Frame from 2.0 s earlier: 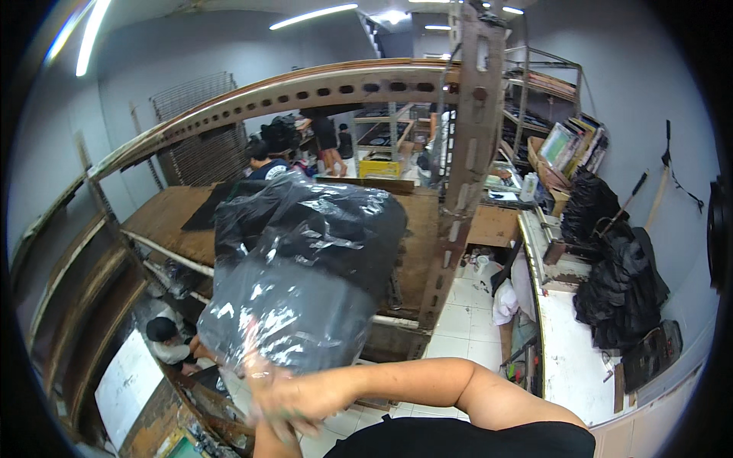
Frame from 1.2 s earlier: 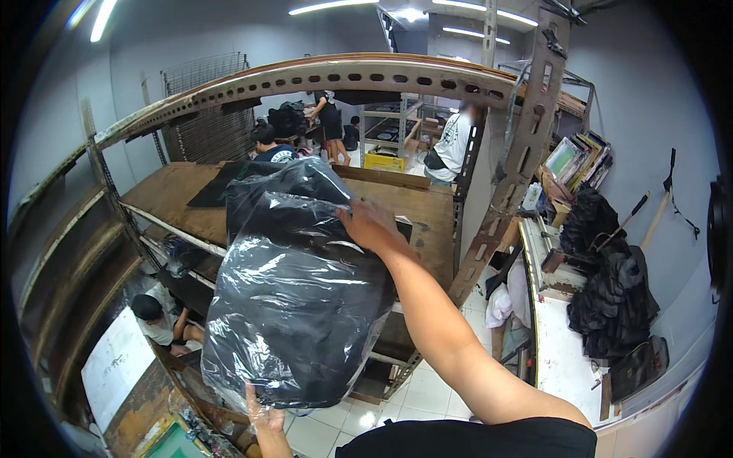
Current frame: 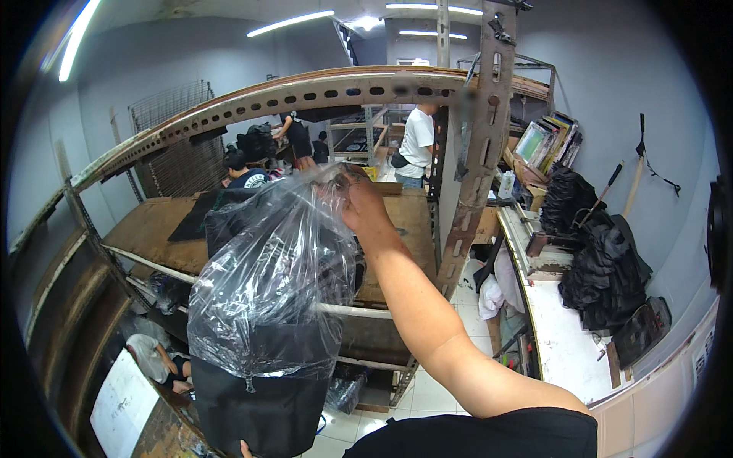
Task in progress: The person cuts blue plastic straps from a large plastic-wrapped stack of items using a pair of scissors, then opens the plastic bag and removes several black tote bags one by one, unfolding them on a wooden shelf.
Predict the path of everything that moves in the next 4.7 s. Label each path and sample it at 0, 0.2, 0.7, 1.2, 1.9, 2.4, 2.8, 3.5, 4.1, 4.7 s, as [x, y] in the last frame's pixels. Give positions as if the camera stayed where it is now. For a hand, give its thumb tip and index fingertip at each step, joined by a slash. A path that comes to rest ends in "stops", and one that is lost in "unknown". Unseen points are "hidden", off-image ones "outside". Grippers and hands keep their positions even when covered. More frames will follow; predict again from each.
clear plastic bag: [273, 281] [282, 273] [289, 289] [298, 331] [336, 404] [335, 420] [309, 406] [335, 380] [348, 367] [340, 352]
stack of black tote bags: [263, 372] [261, 384] [285, 415] [229, 434] outside outside outside [274, 455] [275, 452] [254, 425]
left hand: [239, 442]/[251, 431] [252, 454]/[258, 446] [245, 448]/[242, 447] [223, 447]/[213, 450] outside outside outside [271, 451]/[271, 452] outside [248, 444]/[239, 443]
right hand: [343, 166]/[338, 160] [363, 160]/[358, 156] [316, 190]/[330, 177] [303, 334]/[271, 305] [316, 431]/[280, 446] [319, 449]/outside [304, 383]/[286, 378] [347, 306]/[344, 295] [358, 305]/[362, 297] [357, 328]/[362, 323]

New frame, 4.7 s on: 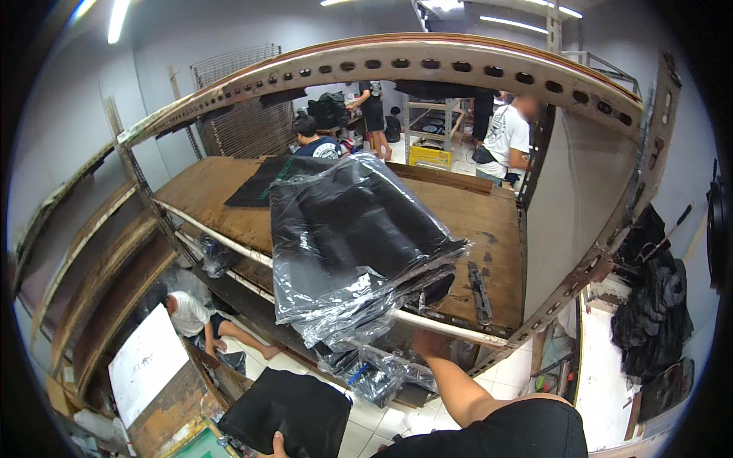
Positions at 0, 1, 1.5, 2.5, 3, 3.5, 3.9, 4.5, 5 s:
clear plastic bag: [395, 349] [395, 342] [431, 351] stops
stack of black tote bags: [289, 414] [238, 413] [233, 414] [335, 315] [364, 256] [357, 265] [372, 266] [405, 284] [372, 331]
black tote bag: hidden hidden hidden hidden hidden hidden hidden [386, 225] [364, 204]
left hand: [277, 433]/[267, 428] [211, 438]/[202, 431] [197, 447]/[189, 433] [242, 329]/[253, 308] [305, 256]/[313, 243] [304, 270]/[318, 258] [328, 258]/[340, 262] [315, 272]/[331, 280] [320, 290]/[326, 300]
right hand: [416, 324]/[421, 319] [403, 344]/[420, 329] [304, 388]/[297, 403] [350, 228]/[347, 235] [430, 200]/[446, 181] [417, 212]/[447, 174] [391, 290]/[386, 266] [391, 270]/[394, 268] [397, 198]/[407, 194]

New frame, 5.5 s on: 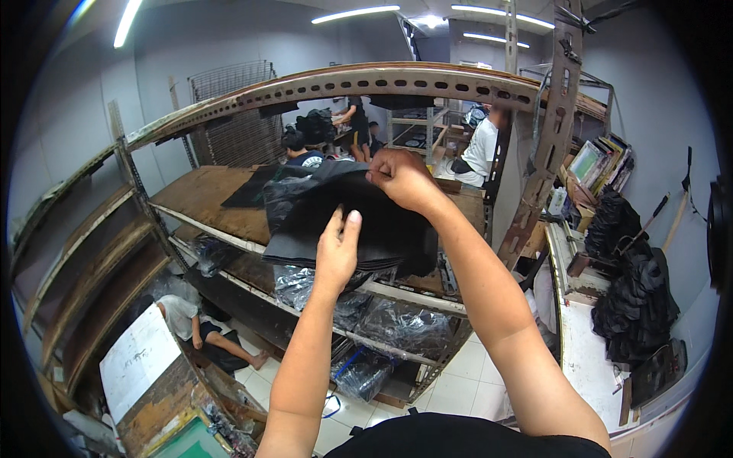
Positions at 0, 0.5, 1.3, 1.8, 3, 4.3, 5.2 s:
black tote bag: [344, 185] [344, 191] [350, 210] [348, 209] [339, 212] [348, 198] [367, 208]
left hand: [357, 216]/[351, 210] [392, 251]/[369, 228] [356, 241]/[361, 243] [351, 243]/[357, 255] [347, 244]/[353, 260] [365, 201]/[365, 173] [319, 276]/[314, 266]
right hand: [370, 172]/[375, 167] [371, 172]/[377, 168] [372, 244]/[374, 241] [372, 250]/[379, 242] [377, 239]/[390, 237] [378, 220]/[389, 217] [389, 205]/[395, 202]

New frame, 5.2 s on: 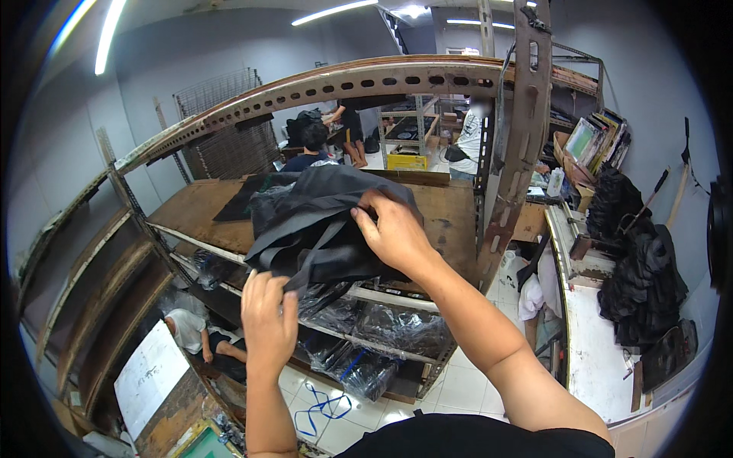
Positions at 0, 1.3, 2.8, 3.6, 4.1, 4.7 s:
black tote bag: [332, 220] [306, 235] [323, 245] [277, 242] [211, 202] [233, 217]
left hand: [290, 294]/[284, 284] [269, 339]/[265, 328] [199, 362]/[228, 306] [240, 288]/[226, 267] [175, 220]/[165, 209] [216, 245]/[205, 245]
right hand: [356, 213]/[363, 208] [321, 243]/[331, 224] [387, 235]/[392, 200] [347, 237]/[343, 196] [250, 169]/[255, 138] [294, 221]/[307, 207]

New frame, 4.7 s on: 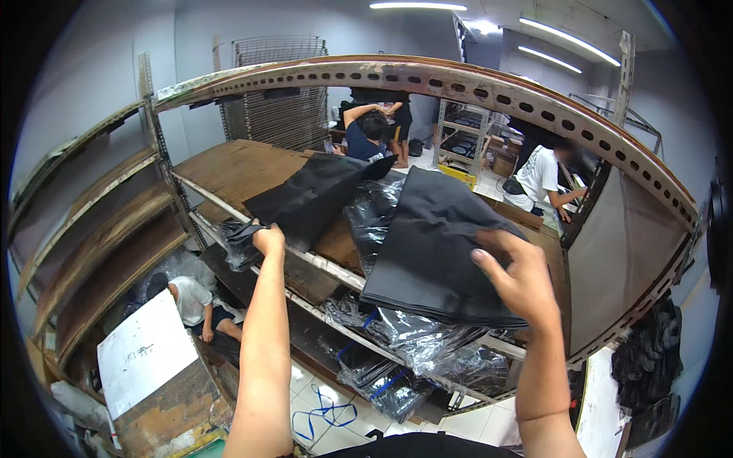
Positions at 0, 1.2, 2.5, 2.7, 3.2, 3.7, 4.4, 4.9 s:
black tote bag: hidden [472, 247] [469, 227] [481, 217] [460, 230] [460, 235] [462, 236] [466, 248]
left hand: [275, 223]/[258, 219] [281, 215]/[262, 202] [471, 320]/[468, 300] [467, 291]/[455, 275] [481, 255]/[483, 262] [482, 275]/[479, 283] [472, 274]/[469, 296] [440, 290]/[412, 315]
right hand: [477, 256]/[482, 238] [549, 308]/[557, 292] [519, 253]/[525, 255] [533, 231]/[535, 225] [511, 278]/[523, 273] [501, 293]/[508, 288] [487, 298]/[491, 279] [520, 216]/[518, 209]

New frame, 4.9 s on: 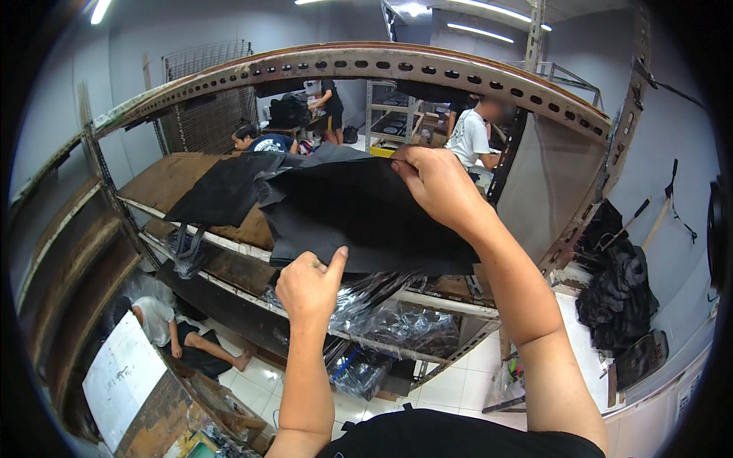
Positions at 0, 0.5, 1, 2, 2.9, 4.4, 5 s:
black tote bag: [361, 208] [372, 212] [374, 214] [354, 237] [305, 196] [226, 189] [235, 182]
left hand: [341, 251]/[319, 278] [379, 228]/[382, 199] [378, 215]/[380, 201] [209, 319]/[242, 302] [210, 151]/[215, 155] [192, 200]/[179, 201] [314, 280]/[308, 266]
right hand: [399, 167]/[399, 161] [387, 167]/[388, 162] [426, 164]/[429, 160] [399, 190]/[400, 180] [438, 194]/[444, 176] [492, 278]/[506, 252] [422, 270]/[414, 252]

